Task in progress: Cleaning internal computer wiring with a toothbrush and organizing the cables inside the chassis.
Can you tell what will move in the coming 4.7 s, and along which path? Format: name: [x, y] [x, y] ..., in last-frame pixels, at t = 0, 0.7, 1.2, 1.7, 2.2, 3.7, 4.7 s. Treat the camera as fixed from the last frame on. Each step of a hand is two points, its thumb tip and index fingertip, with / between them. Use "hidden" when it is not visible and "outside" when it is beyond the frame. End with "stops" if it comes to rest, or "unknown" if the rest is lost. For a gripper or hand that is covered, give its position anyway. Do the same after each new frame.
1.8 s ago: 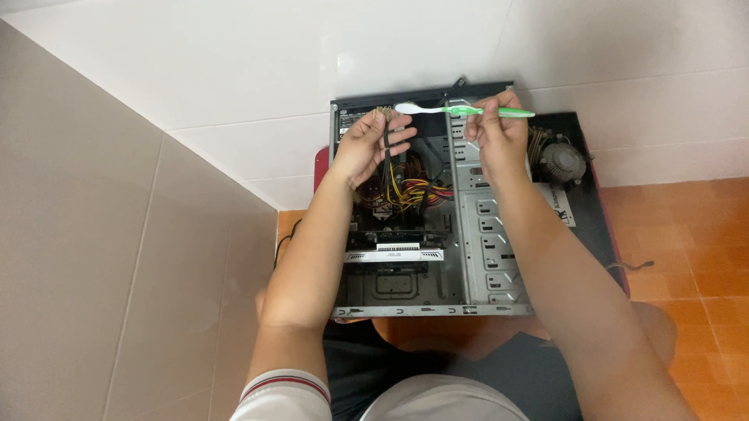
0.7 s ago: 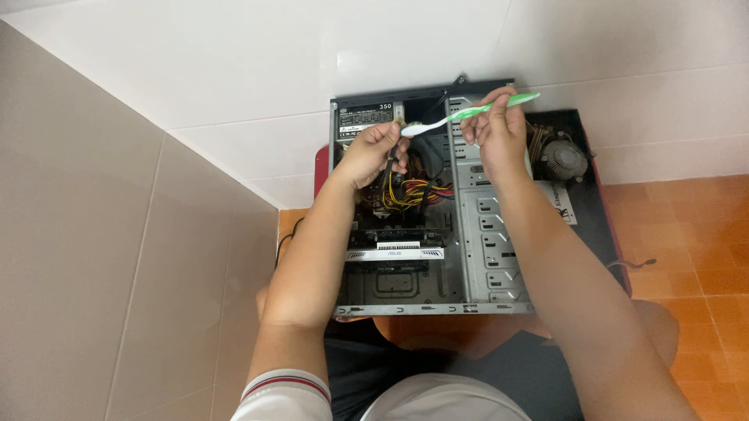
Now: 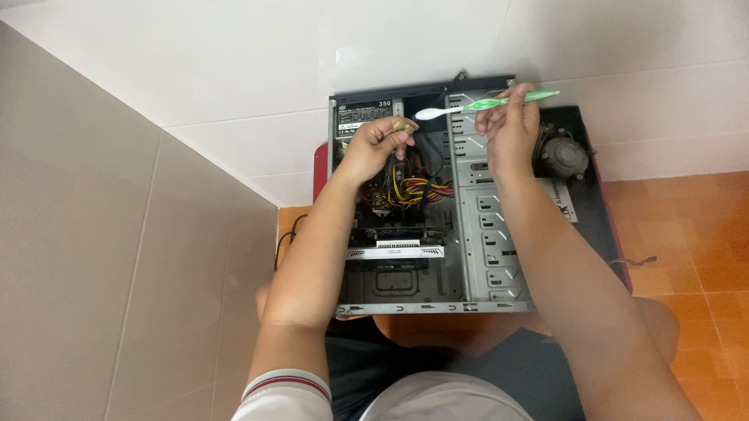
green and white toothbrush: [487, 104] [485, 109] [486, 110] [490, 110] [493, 107] [464, 123] [447, 130]
yellow and black power cable with connector: [393, 164] [395, 168] [396, 168] [401, 168] [401, 165] [397, 150] [395, 145]
left hand: [406, 133]/[414, 124] [410, 139]/[417, 127] [412, 138]/[415, 119] [407, 138]/[413, 120] [412, 146]/[409, 124] [401, 125]/[396, 113] [395, 114]/[393, 108]
right hand: [529, 87]/[507, 95] [526, 93]/[505, 100] [532, 93]/[505, 100] [535, 90]/[510, 98] [537, 91]/[512, 98] [494, 99]/[478, 111] [463, 112]/[456, 121]

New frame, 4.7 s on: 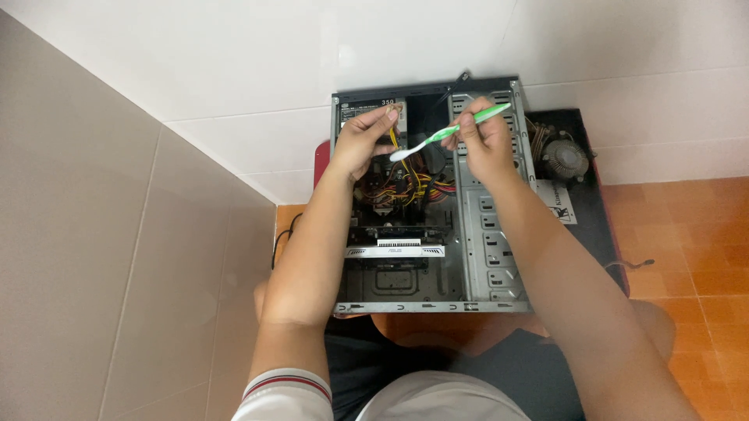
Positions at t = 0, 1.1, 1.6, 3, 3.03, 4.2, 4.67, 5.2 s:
green and white toothbrush: [448, 131] [444, 141] [445, 154] [394, 198] [394, 201] [413, 190] [420, 191] [438, 180]
left hand: [395, 114]/[394, 108] [384, 104]/[379, 95] [389, 109]/[384, 99] [406, 133]/[402, 116] stops
right hand: [465, 112]/[457, 122] [448, 123]/[452, 140] [447, 126]/[450, 148] [385, 205]/[403, 215] [385, 208]/[404, 216] [397, 182]/[417, 202] [411, 160]/[421, 195] [439, 140]/[439, 184]

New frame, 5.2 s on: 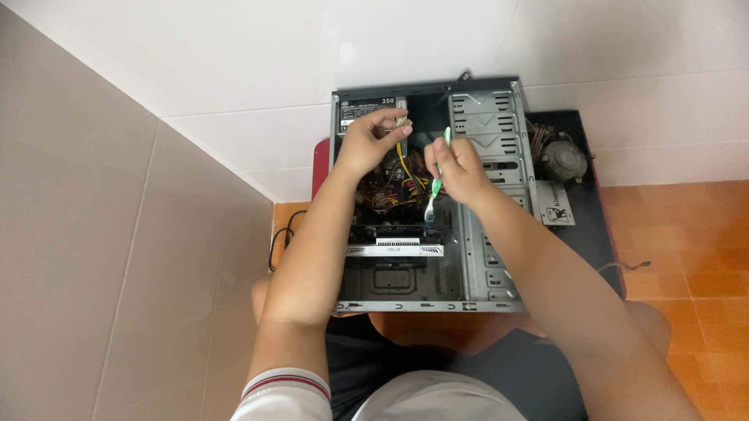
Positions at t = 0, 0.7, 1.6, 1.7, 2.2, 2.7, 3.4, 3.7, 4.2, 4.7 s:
green and white toothbrush: [438, 179] [426, 190] [649, 173] [634, 207] [591, 247] [579, 253] [580, 246] stops
yellow and black power cable with connector: [400, 156] [400, 153] [401, 161] [400, 162] [401, 162] [400, 161] [400, 162] [400, 162] [405, 172] [402, 205]
black screwdriver: hidden hidden hidden hidden hidden hidden hidden hidden [600, 197] [411, 116]
left hand: [407, 132]/[404, 115] [407, 133]/[404, 116] [406, 137]/[404, 120] [405, 136]/[403, 120] [406, 137]/[405, 122] [407, 137]/[405, 121] [407, 137]/[402, 121] [406, 137]/[402, 123] [412, 143]/[416, 130] [420, 175]/[421, 181]
right hand: [439, 139]/[438, 183] [407, 166]/[430, 198] [672, 196]/[663, 191] [645, 224]/[643, 221] [584, 266]/[584, 251] [563, 278]/[575, 254] [543, 283]/[539, 268] [543, 276]/[544, 261] [604, 216]/[600, 198] [412, 133]/[416, 107]

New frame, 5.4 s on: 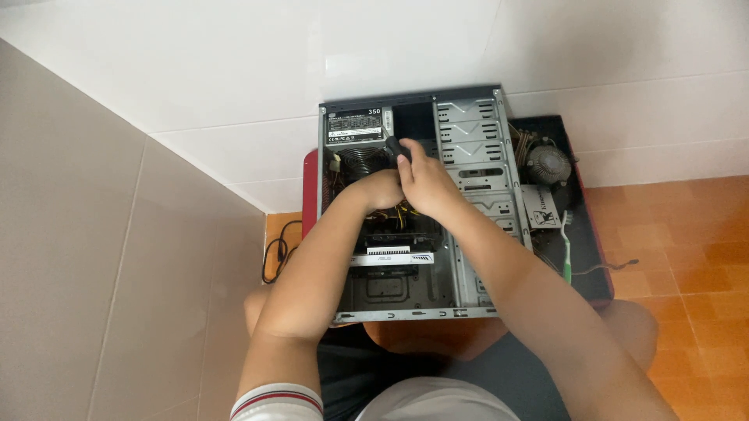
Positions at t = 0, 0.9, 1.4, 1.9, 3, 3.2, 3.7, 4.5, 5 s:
yellow and black power cable with connector: [400, 215] [384, 195] [378, 200] [366, 209] stops
black screwdriver: [397, 149] [391, 171] [390, 181] [389, 186] stops
left hand: [407, 193]/[408, 196] [375, 176]/[366, 179] [384, 157]/[386, 156] [387, 176]/[381, 185] [390, 172]/[380, 177] [393, 169]/[382, 176] stops
right hand: [404, 158]/[405, 144] [391, 181]/[402, 178] [390, 181]/[393, 180] [395, 179]/[392, 178] [386, 195]/[396, 181] [382, 195]/[395, 182] [386, 195]/[398, 178] [394, 195]/[400, 175] [394, 195]/[402, 175]

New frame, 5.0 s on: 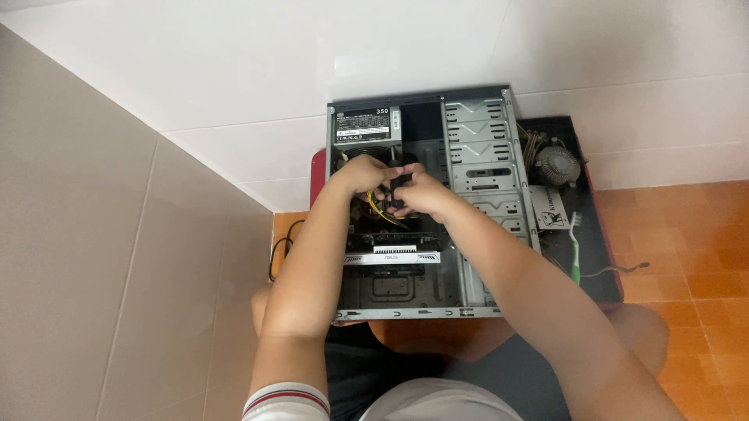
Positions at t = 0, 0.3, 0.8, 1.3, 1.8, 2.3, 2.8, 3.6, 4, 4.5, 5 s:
yellow and black power cable with connector: [373, 205] [373, 212] [373, 217] [371, 219] [373, 221] hidden hidden hidden hidden hidden hidden
left hand: [400, 172]/[390, 177] [389, 182]/[381, 191] [384, 197]/[370, 206] [372, 190]/[368, 192] [375, 196]/[372, 197] [379, 198]/[377, 198] [381, 194]/[379, 194] [391, 188]/[381, 194] stops
right hand: [398, 193]/[406, 173] [405, 191]/[409, 172] [409, 197]/[395, 171] [411, 209]/[397, 194] [413, 210]/[403, 202] [411, 210]/[403, 208] [410, 212]/[404, 209] [409, 217]/[386, 216] stops

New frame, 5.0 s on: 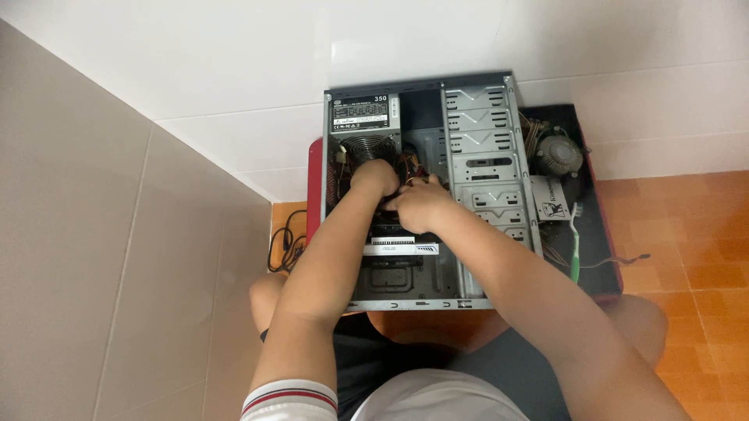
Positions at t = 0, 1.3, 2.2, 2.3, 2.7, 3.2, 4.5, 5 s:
left hand: [388, 184]/[382, 187] [401, 191]/[384, 190] [403, 194]/[382, 197] [403, 187]/[384, 193] [394, 190]/[387, 198] [393, 182]/[388, 196] [400, 185]/[390, 196] [407, 180]/[398, 192]
right hand: [408, 213]/[389, 209] [400, 209]/[395, 206] [398, 210]/[394, 204] [397, 211]/[394, 203] [397, 211]/[401, 202] stops

